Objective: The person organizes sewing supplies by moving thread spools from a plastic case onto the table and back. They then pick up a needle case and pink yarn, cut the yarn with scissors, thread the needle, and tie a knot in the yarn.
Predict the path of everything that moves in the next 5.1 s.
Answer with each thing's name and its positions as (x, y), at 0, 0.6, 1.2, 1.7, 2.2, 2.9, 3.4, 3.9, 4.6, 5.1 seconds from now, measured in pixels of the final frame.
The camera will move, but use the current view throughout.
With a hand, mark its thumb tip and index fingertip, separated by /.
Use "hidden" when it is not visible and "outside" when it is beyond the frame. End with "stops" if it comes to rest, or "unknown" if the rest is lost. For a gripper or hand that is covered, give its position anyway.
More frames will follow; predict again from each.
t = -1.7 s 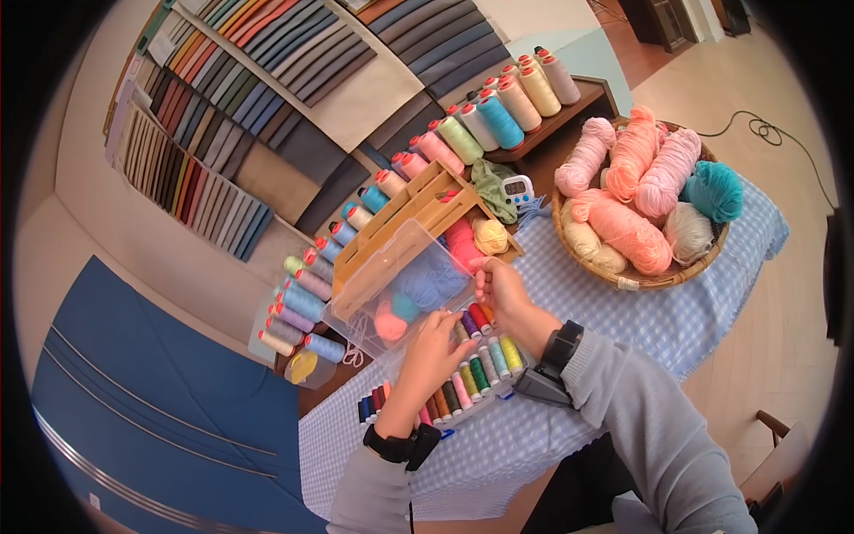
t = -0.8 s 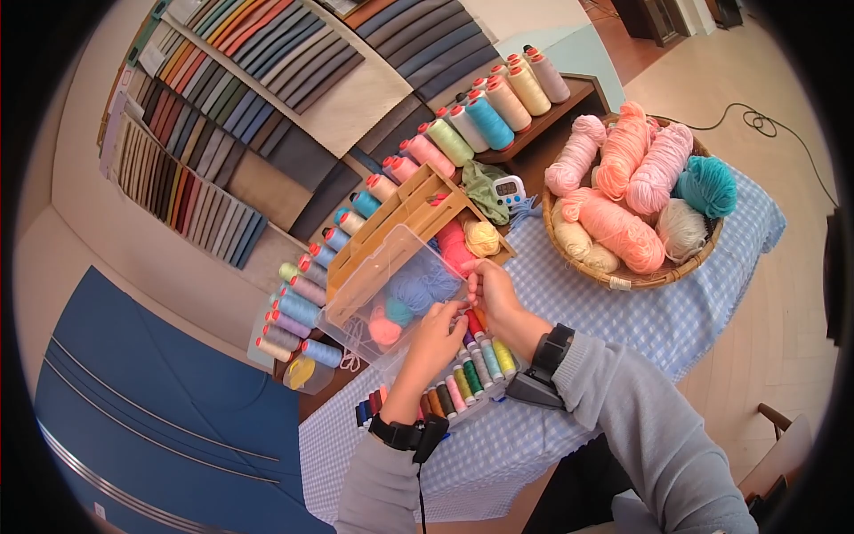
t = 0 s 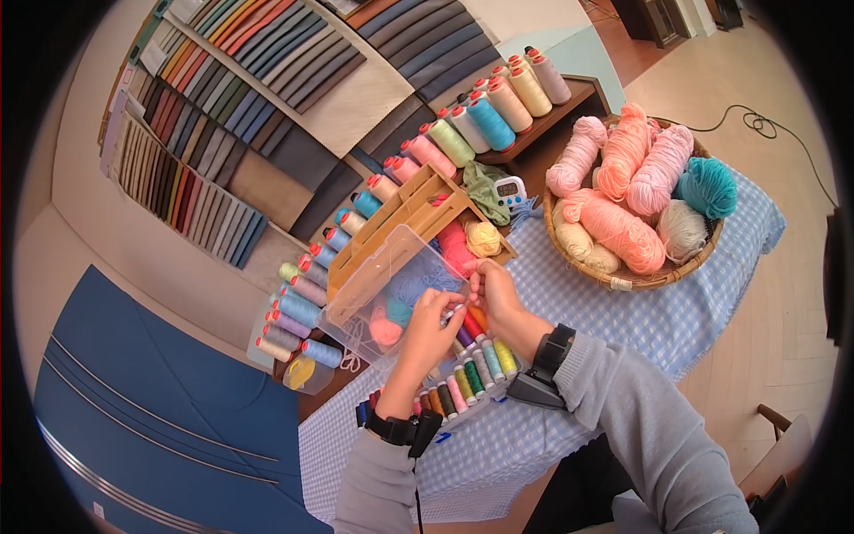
bunch of orange, red, purple and tan thread spools: (470, 324) (463, 328) (463, 335) (446, 351) (445, 351) (365, 423) (389, 432) (387, 436) (393, 437) (395, 436)
left hand: (464, 312)/(461, 300) (463, 332)/(455, 313) (453, 338)/(452, 324) (439, 369)/(434, 351) (439, 375)/(439, 354) (357, 438)/(354, 421) (382, 433)/(389, 417) (384, 429)/(384, 417) (389, 428)/(386, 411) (386, 424)/(383, 407)

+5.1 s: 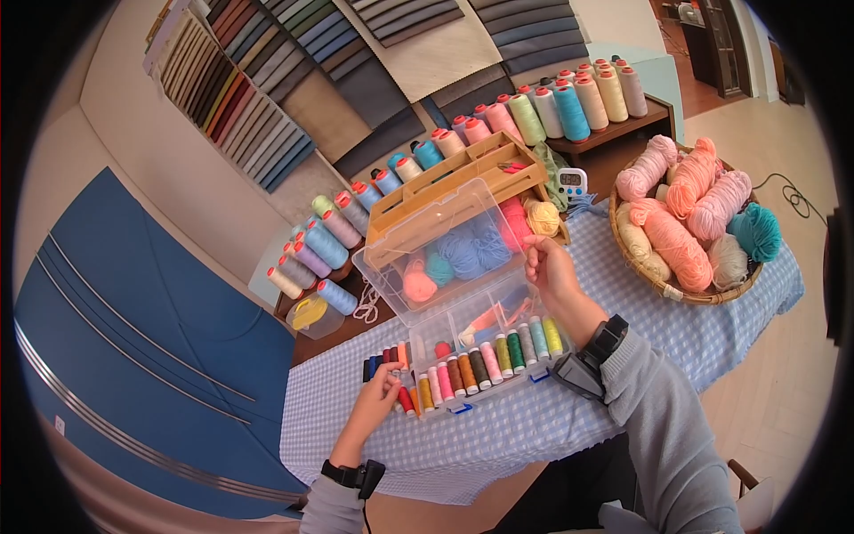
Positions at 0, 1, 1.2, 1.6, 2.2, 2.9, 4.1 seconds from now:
left hand: (400, 385)/(400, 366) (397, 393)/(389, 381) (395, 395)/(380, 384) (421, 420)/(395, 386) (422, 413)/(385, 376) (409, 411)/(388, 384) (405, 406)/(383, 391)

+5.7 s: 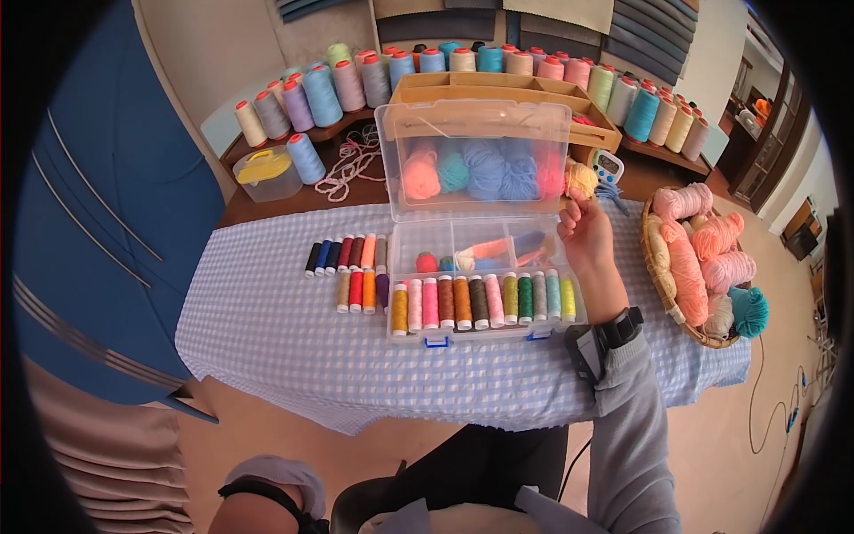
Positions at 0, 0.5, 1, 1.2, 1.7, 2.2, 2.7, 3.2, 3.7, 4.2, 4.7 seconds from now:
pink yarn strand: (531, 256) (531, 256) (531, 256) (531, 256) (531, 256) (471, 246) (463, 241) (505, 244) (611, 231) (617, 236) (617, 236)

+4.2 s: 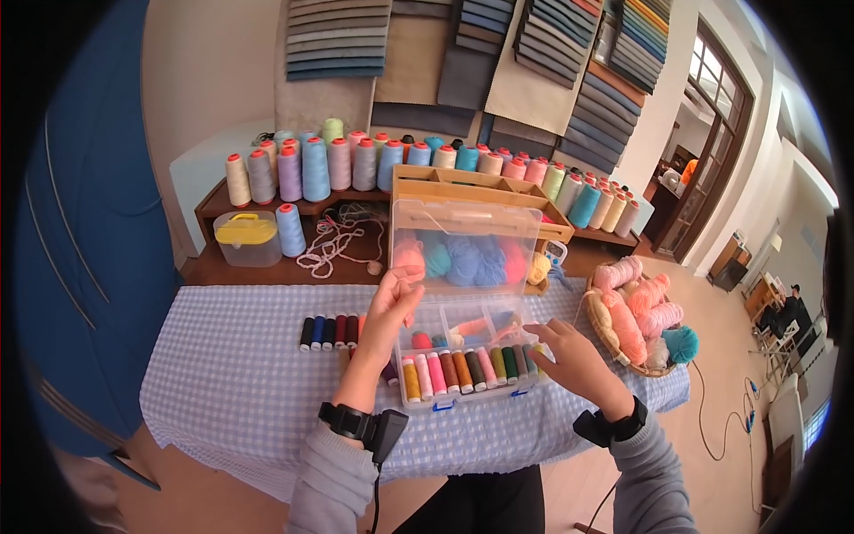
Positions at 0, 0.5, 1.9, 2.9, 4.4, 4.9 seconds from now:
bunch of green, gray, blue and yellow thread spools: (524, 360) (525, 359) (521, 358) (571, 317) (566, 330) (562, 328)
left hand: (413, 286)/(421, 273) (419, 307)/(424, 294) (419, 304)/(422, 302) stops
right hand: (536, 353)/(531, 330) (531, 361)/(536, 340) (510, 367)/(530, 343) (561, 330)/(570, 313) (556, 339)/(562, 317) (549, 337)/(556, 309)

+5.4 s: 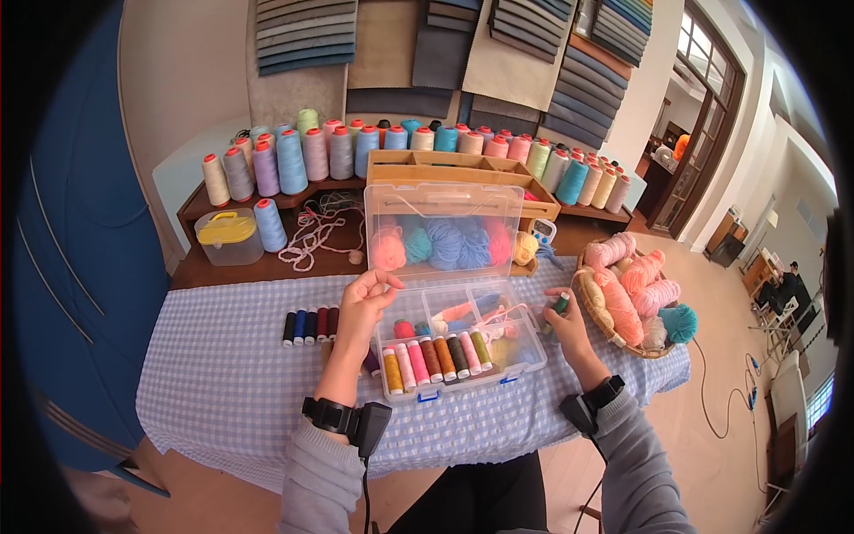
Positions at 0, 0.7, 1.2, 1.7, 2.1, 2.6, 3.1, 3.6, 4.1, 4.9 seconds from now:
bunch of green, gray, blue and yellow thread spools: (558, 308) (550, 312) (554, 313) (554, 314) (557, 311) (567, 304) (529, 307) (497, 310) (499, 312) (563, 277)
pink yarn strand: (503, 315) (503, 315) (503, 315) (503, 315) (503, 315) (503, 315) (503, 315) (476, 322) (478, 324) (545, 300)
right hand: (545, 311)/(547, 295) (537, 321)/(541, 296) (542, 316)/(545, 291) (540, 317)/(541, 295) (540, 317)/(541, 300) (552, 302)/(555, 296) (519, 308)/(519, 295) (494, 315)/(492, 308) (499, 321)/(493, 317) (563, 282)/(558, 263)

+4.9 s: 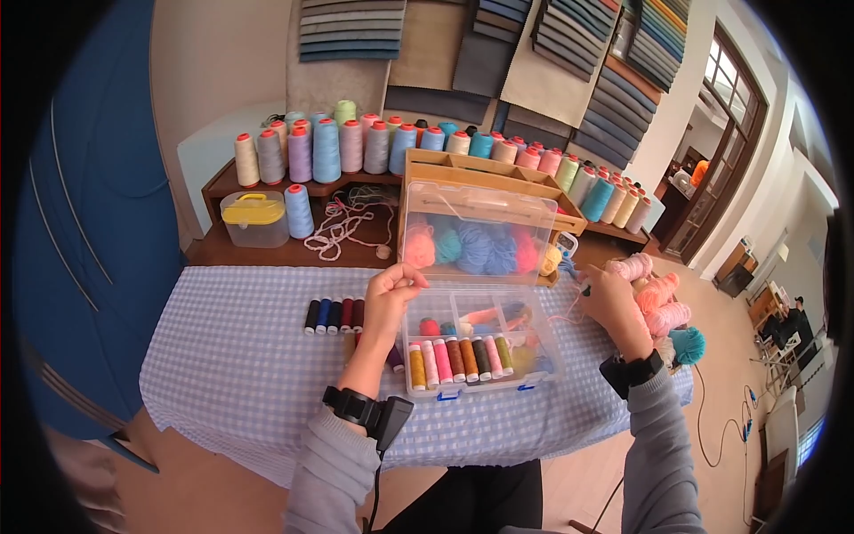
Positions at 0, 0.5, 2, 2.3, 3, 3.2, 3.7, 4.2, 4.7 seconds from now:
bunch of green, gray, blue and yellow thread spools: (586, 290) (563, 297) hidden hidden hidden hidden (572, 329) stops
bunch of brown, dark, pink and olive thread spools: (487, 356) (487, 356) (484, 358) (490, 356) (507, 350) (510, 351) (565, 303) (552, 309) hidden
right hand: (585, 295)/(582, 276) (549, 301)/(551, 287) (481, 375)/(492, 335) (491, 369)/(492, 333) (503, 358)/(504, 331) (507, 357)/(512, 332) (562, 313)/(570, 290) (568, 288)/(571, 279) (548, 304)/(547, 289)

